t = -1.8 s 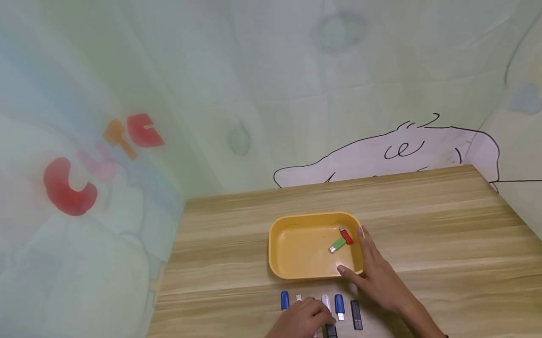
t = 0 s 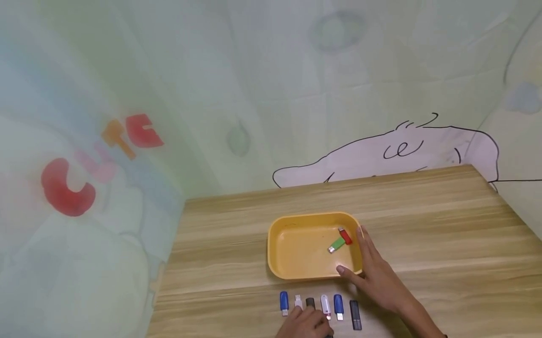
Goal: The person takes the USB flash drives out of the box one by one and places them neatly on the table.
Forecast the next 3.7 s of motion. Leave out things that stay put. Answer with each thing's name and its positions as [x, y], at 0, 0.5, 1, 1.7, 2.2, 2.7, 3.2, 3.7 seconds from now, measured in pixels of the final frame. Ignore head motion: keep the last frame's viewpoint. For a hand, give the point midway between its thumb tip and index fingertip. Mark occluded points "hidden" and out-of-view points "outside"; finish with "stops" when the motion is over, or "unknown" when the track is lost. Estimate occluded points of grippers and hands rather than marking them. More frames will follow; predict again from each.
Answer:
left hand: outside outside [322, 326] [310, 294] [305, 272] [308, 259] [312, 248] [317, 243]

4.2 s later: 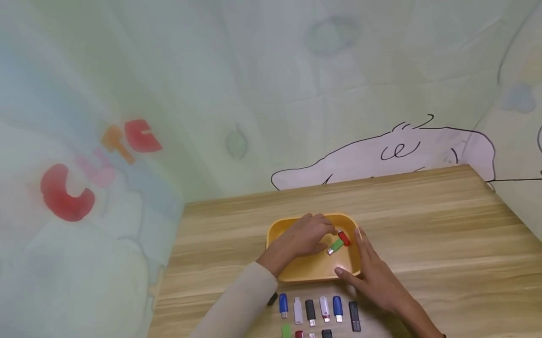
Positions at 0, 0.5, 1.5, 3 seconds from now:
green USB flash drive: [335, 246] [337, 246] [332, 249] [328, 254]

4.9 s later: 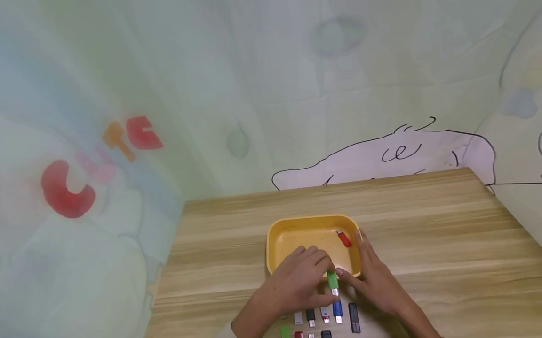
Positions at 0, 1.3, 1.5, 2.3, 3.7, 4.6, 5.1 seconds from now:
green USB flash drive: [333, 283] [331, 316] [332, 322] [339, 335] stops
left hand: [326, 283] [325, 316] [326, 321] [333, 335] outside [332, 318] [328, 279]

